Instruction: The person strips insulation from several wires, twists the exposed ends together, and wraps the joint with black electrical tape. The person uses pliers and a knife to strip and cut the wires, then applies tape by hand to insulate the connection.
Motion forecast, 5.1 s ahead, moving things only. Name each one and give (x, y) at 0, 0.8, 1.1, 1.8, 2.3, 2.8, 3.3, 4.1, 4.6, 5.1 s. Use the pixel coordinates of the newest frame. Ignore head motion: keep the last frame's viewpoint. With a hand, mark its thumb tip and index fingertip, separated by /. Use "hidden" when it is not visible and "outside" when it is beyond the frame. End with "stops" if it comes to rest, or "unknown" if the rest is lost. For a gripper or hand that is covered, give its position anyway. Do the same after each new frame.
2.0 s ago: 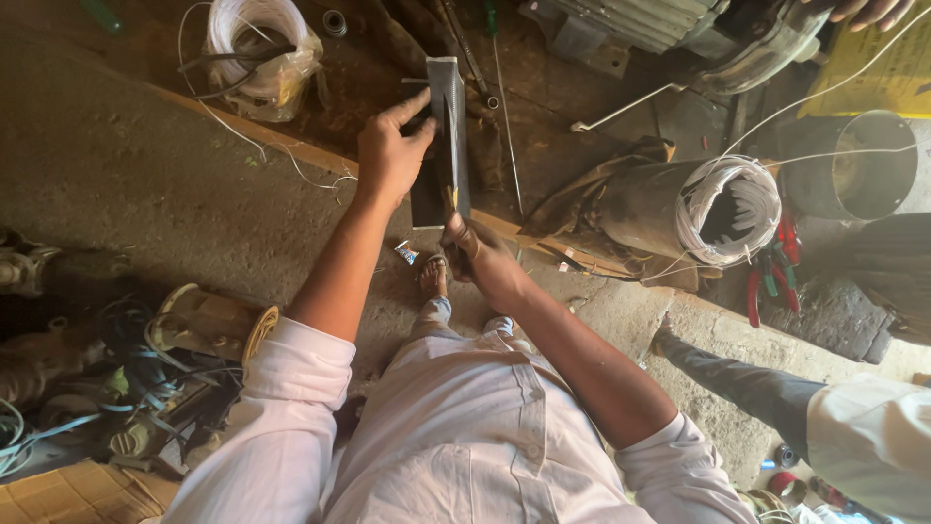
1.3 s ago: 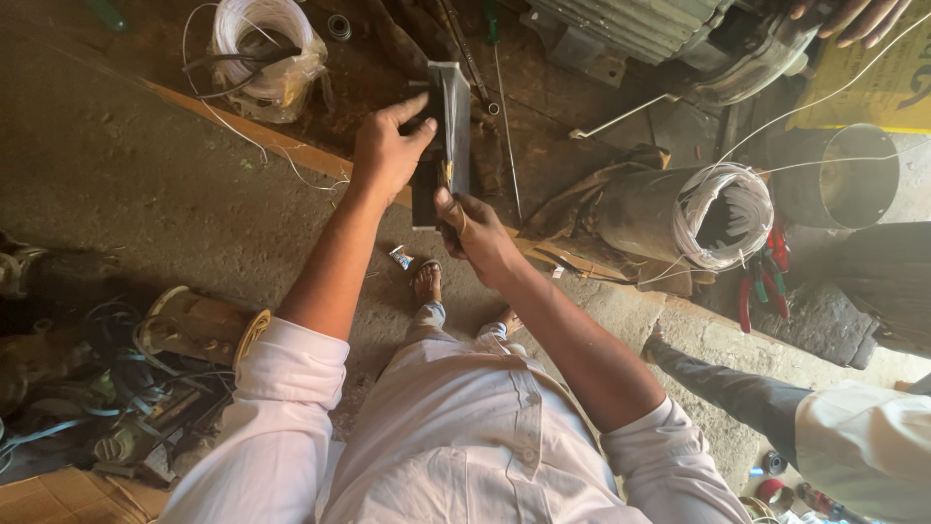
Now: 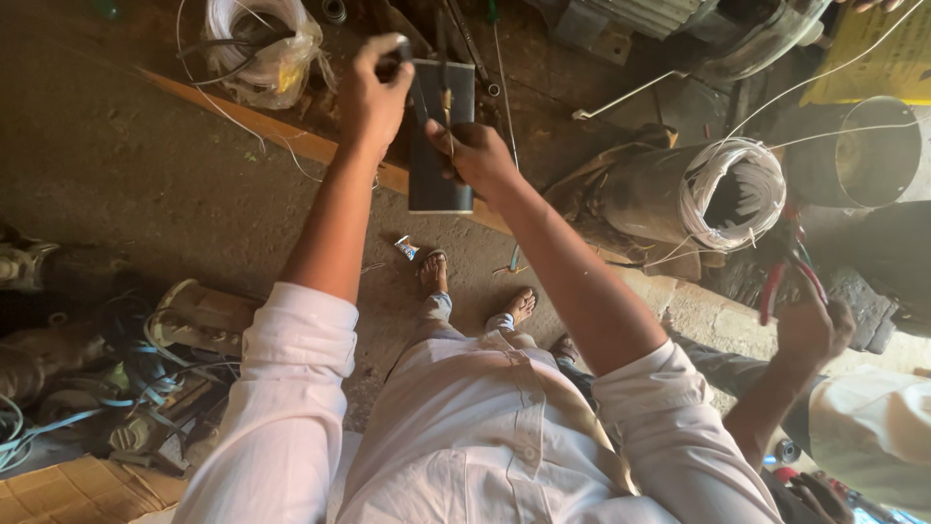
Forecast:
brass-handled scissors: (447, 105) (472, 88) stops
strip of black rubber tape: (400, 58) (618, 277) (663, 294) (682, 312) (681, 313) (663, 298) (710, 307) (686, 304) (697, 316) (652, 314)
joined white lead wires: (662, 261) (662, 261) (662, 261) (662, 261) (662, 261) (662, 261) (662, 261) (662, 261) (642, 240) (646, 241)
left hand: (424, 37)/(410, 0) (592, 278)/(598, 269) (658, 289)/(651, 289) (680, 318)/(675, 300) (672, 321)/(678, 297) (634, 292)/(629, 279) (713, 330)/(712, 312) (679, 318)/(684, 300) (625, 240)/(633, 213) (630, 240)/(617, 237)
right hand: (412, 107)/(423, 147) (645, 293)/(646, 263) (673, 315)/(686, 293) (689, 330)/(698, 305) (689, 316)/(693, 303) (709, 320)/(696, 301) (702, 326)/(702, 316) (686, 327)/(698, 291) (701, 299)/(698, 294) (654, 296)/(648, 287)

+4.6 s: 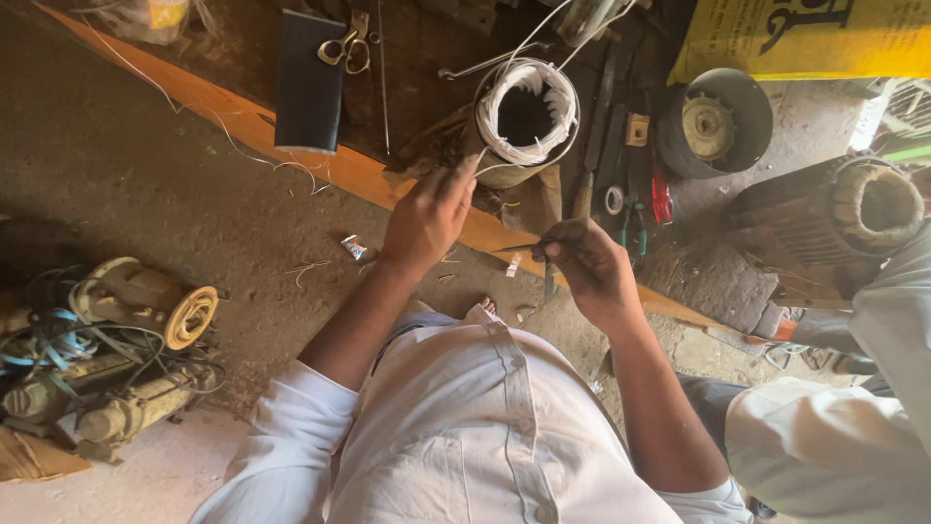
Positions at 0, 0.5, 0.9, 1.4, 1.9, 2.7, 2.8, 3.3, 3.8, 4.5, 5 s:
strip of black rubber tape: (548, 266) (505, 263) (457, 248) (450, 245) (453, 242) (441, 237) (432, 179) (430, 180) (436, 204) (434, 186) (442, 217)
joined white lead wires: (474, 173) (476, 173) (453, 193) (453, 196) (454, 198) (438, 200) stops
left hand: (475, 185)/(477, 154) (473, 180)/(468, 182) (421, 212)/(418, 203) (424, 218)/(427, 208) (426, 218)/(426, 209) (425, 215)/(423, 203) (429, 217)/(421, 205) (438, 215)/(432, 201) (437, 220)/(448, 210) (443, 221)/(435, 201) (432, 215)/(438, 210)
right hand: (551, 248)/(548, 244) (506, 244)/(502, 236) (454, 225)/(451, 222) (442, 223)/(440, 222) (444, 223)/(446, 218) (451, 201)/(442, 196) (444, 179)/(447, 172) (436, 175)/(440, 168) (459, 216)/(441, 201) (441, 177)/(439, 167) (460, 224)/(452, 220)

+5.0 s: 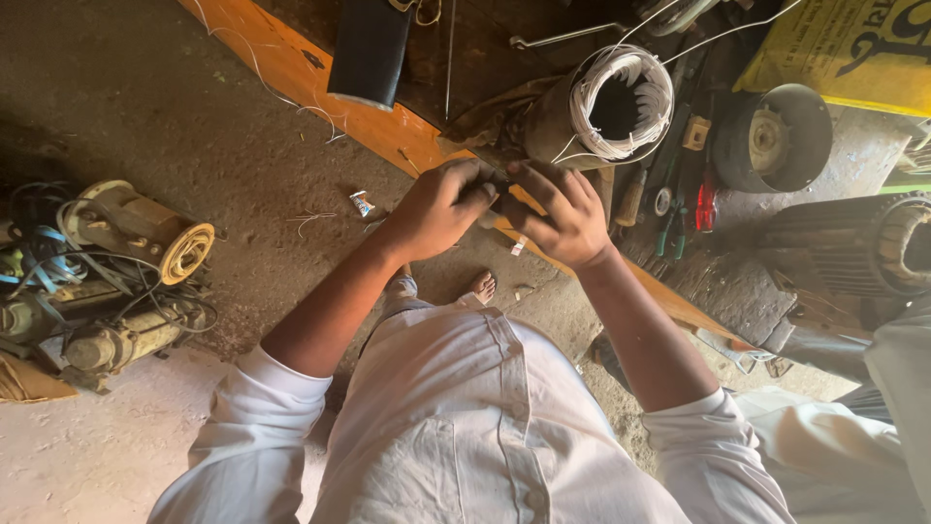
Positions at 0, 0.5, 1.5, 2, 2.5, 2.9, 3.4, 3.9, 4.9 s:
strip of black rubber tape: (500, 196) (498, 165) (505, 166) (511, 222) (505, 161) (518, 219) (504, 160) (515, 215) (509, 164)
left hand: (489, 193)/(494, 188) (495, 206)/(496, 185) (497, 202)/(496, 184) (495, 192)/(502, 188) (499, 197)/(498, 180) (500, 189)/(508, 184) (504, 192)/(503, 166) (498, 183)/(501, 174) (499, 193)/(504, 176)
right hand: (517, 206)/(513, 202) (505, 154)/(504, 141) (504, 146)/(505, 133) (520, 206)/(511, 196) (503, 145)/(506, 130) (526, 195)/(518, 183) (506, 140)/(508, 127) (520, 195)/(513, 191) (526, 161)/(527, 154)

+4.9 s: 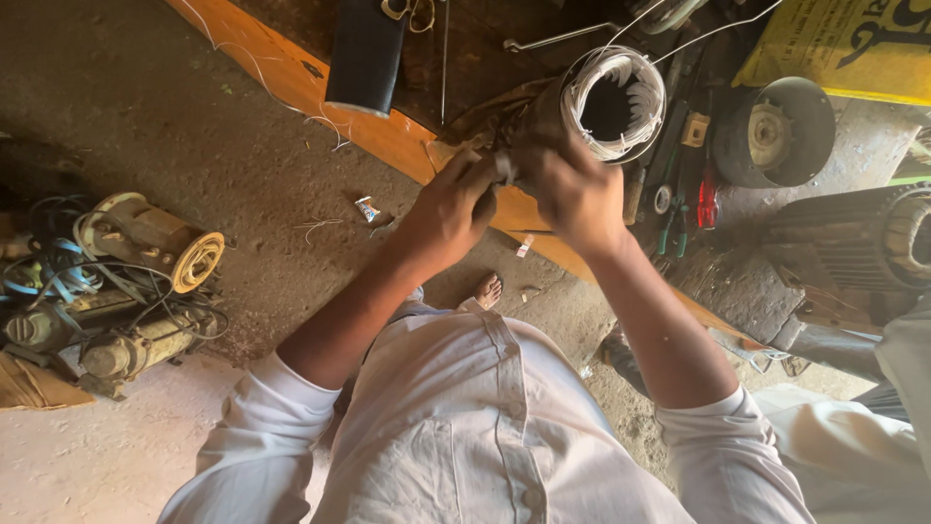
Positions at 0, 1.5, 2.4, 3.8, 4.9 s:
strip of black rubber tape: (503, 166) (515, 197) (514, 186) (502, 148) (517, 177)
left hand: (495, 195)/(499, 178) (500, 194)/(508, 179) (501, 189)/(509, 179) (507, 189)/(505, 169) (505, 184)/(518, 177)
right hand: (520, 163)/(520, 155) (525, 195)/(519, 174) (528, 199)/(522, 183) (512, 142)/(510, 130) (528, 195)/(521, 186)

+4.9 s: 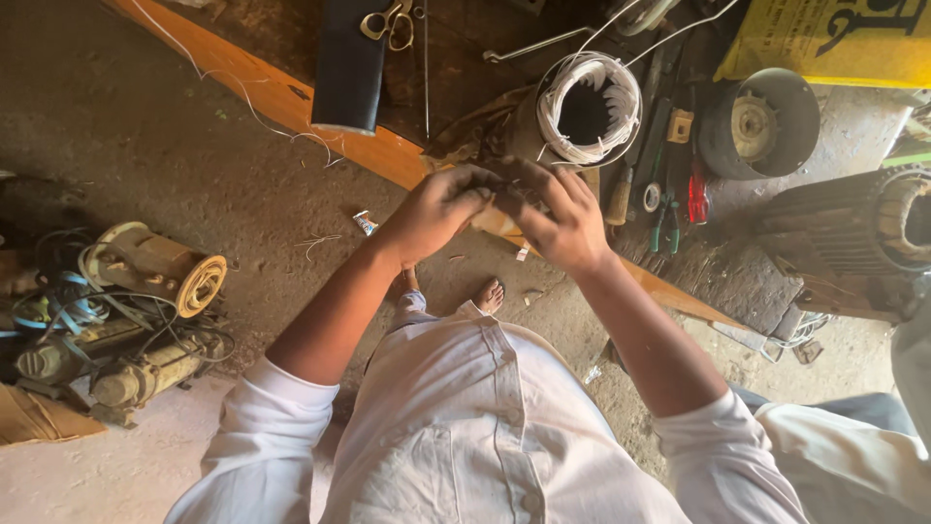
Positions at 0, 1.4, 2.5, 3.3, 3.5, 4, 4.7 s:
strip of black rubber tape: (502, 186) (492, 159) (506, 192) (498, 163) (491, 173) (487, 165) (487, 175)
left hand: (492, 193)/(505, 185) (503, 196)/(502, 177) (496, 192)/(510, 196) (500, 190)/(501, 172) (493, 195)/(497, 184) (504, 196)/(492, 176) (487, 192)/(486, 176)
right hand: (514, 202)/(507, 195) (501, 143)/(504, 143) (520, 220)/(533, 195) (521, 176)/(504, 149) (523, 194)/(513, 177) (516, 177)/(496, 153) (512, 165)/(503, 152)

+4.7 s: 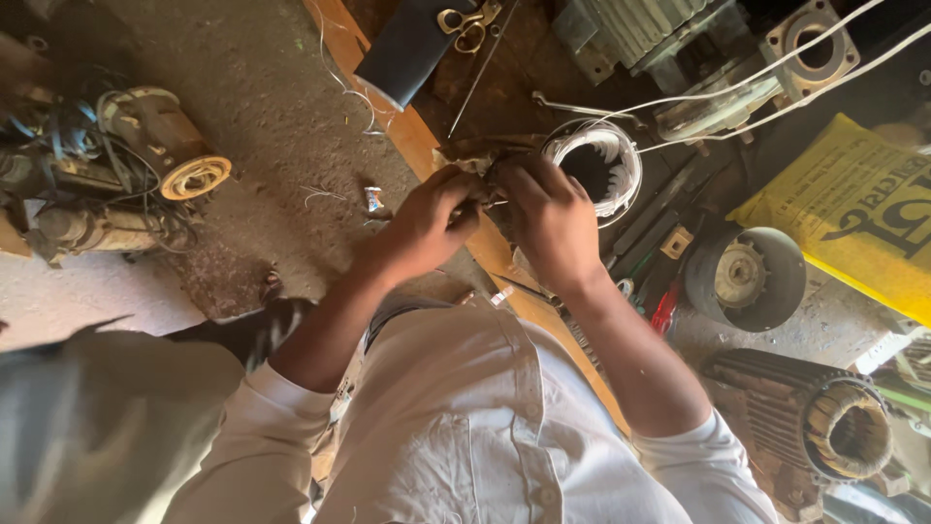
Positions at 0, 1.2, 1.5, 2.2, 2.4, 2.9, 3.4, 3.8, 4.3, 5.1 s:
strip of black rubber tape: (482, 192) (498, 185) (494, 214) (486, 203) (486, 201) (464, 208) (478, 208) (477, 215) stops
roll of black electrical tape: (624, 288) (624, 288) (624, 288) (624, 288) (624, 288) (547, 279) (463, 250) (473, 235) (460, 241) (472, 195)
joined white lead wires: (493, 202) (504, 203) (510, 212) (502, 204) (503, 203) (477, 209) (490, 208) (491, 215) (491, 218) (501, 210)
left hand: (475, 208)/(482, 193) (495, 214)/(500, 197) (502, 213)/(503, 211) (511, 193)/(498, 205) (505, 215)/(494, 200) (437, 236)/(439, 228) (456, 233)/(454, 220) (447, 218)/(459, 188) (450, 220)/(454, 211) (465, 222)/(451, 212)
right hand: (507, 194)/(503, 177) (513, 194)/(512, 174) (509, 233)/(518, 223) (443, 285)/(432, 284) (579, 284)/(580, 282) (557, 288)/(558, 264) (457, 271)/(467, 266) (471, 256)/(484, 234) (462, 274)/(467, 240) (483, 221)/(508, 197)

